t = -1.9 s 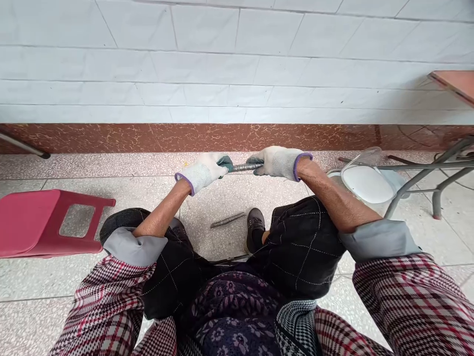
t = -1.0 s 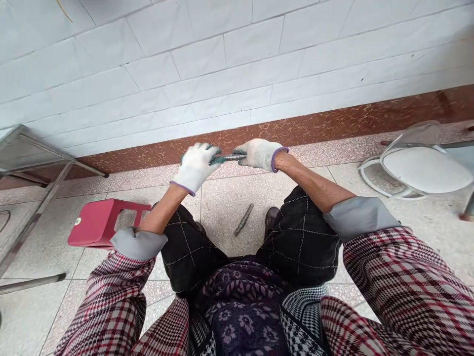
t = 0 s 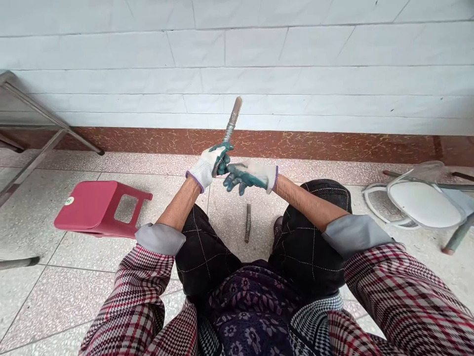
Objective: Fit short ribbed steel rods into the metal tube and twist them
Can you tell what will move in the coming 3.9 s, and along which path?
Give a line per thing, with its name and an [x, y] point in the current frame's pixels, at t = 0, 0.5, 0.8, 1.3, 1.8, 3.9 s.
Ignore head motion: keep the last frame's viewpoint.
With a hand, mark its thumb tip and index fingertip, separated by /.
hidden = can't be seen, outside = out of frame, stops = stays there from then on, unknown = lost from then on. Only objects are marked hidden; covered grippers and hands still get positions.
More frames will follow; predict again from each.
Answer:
ribbed steel rod: [248, 143] [234, 139] [247, 144] [259, 173] [255, 157] [264, 159]
right hand: [226, 171]/[225, 173] [247, 159]/[244, 163] [255, 169]/[248, 171] [271, 168]/[268, 161] [273, 165]/[272, 157] [272, 173]/[269, 173]

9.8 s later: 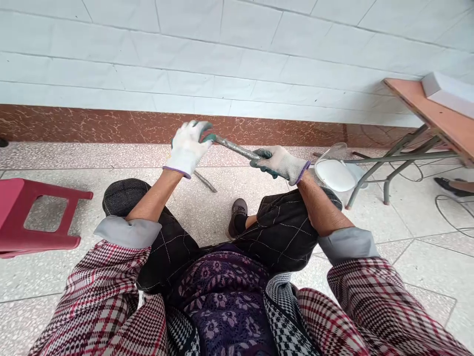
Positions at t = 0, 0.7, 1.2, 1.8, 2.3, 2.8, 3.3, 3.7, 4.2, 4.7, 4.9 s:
ribbed steel rod: [238, 149] [232, 138] [229, 139] [231, 147] [227, 150] [221, 146] [221, 140] [226, 139] [225, 150] [224, 154] [222, 148]
left hand: [217, 145]/[219, 135] [210, 131]/[210, 126] [218, 137]/[214, 137] [220, 141]/[216, 142] [217, 144]/[215, 144] [214, 145]/[212, 144] [214, 146]/[215, 145] [218, 148]/[221, 147] [218, 155]/[217, 154] [217, 151]/[220, 148] [218, 149]/[218, 150]
right hand: [252, 166]/[252, 165] [242, 149]/[241, 144] [237, 148]/[232, 154] [232, 155]/[228, 160] [229, 159]/[228, 164] [228, 161]/[228, 158] [232, 157]/[230, 148] [234, 156]/[231, 152] [230, 162]/[225, 166] [227, 168]/[226, 168] [231, 162]/[229, 155]

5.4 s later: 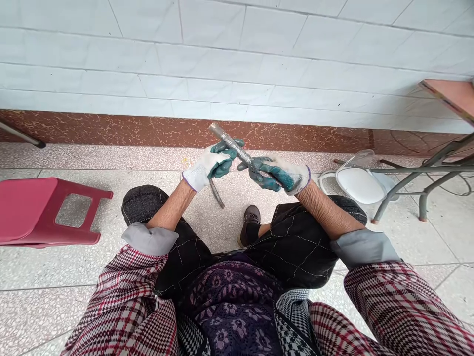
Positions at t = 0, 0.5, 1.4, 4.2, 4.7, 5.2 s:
ribbed steel rod: [241, 154] [238, 156] [234, 152] [234, 200] [244, 147] [242, 182]
left hand: [234, 158]/[241, 148] [232, 152]/[237, 149] [230, 155]/[236, 150] [227, 176]/[231, 172] [231, 172]/[237, 168] [227, 182]/[230, 181]
right hand: [249, 166]/[241, 171] [243, 168]/[239, 170] [241, 170]/[243, 164] [247, 197]/[245, 193] [251, 164]/[248, 160] [251, 184]/[250, 181]

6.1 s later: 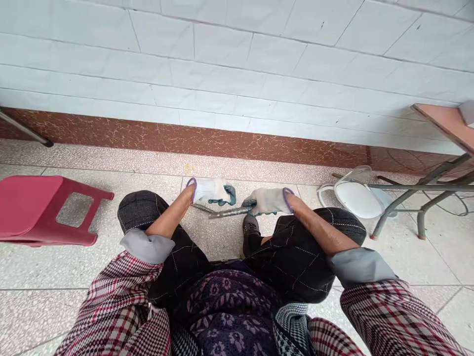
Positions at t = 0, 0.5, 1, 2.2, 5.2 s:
ribbed steel rod: [236, 212] [251, 151] [244, 182] [241, 168] [246, 161]
right hand: [247, 201]/[246, 199] [256, 168]/[254, 166] [242, 179]/[240, 176] [242, 182]/[244, 183] [252, 173]/[251, 172]

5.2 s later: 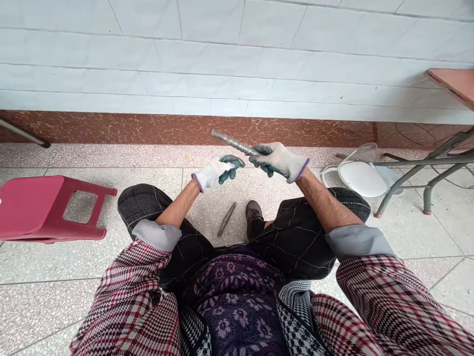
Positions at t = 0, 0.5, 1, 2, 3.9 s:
ribbed steel rod: [243, 147] [246, 178] [244, 180] [246, 175] [242, 173]
left hand: [235, 167]/[243, 167] [234, 164]/[234, 164] [227, 160]/[224, 162] [236, 174]/[234, 174] [229, 174]/[229, 175]
right hand: [249, 160]/[248, 159] [245, 177]/[245, 177] [255, 192]/[249, 186] [246, 177]/[246, 173] [252, 174]/[256, 169]

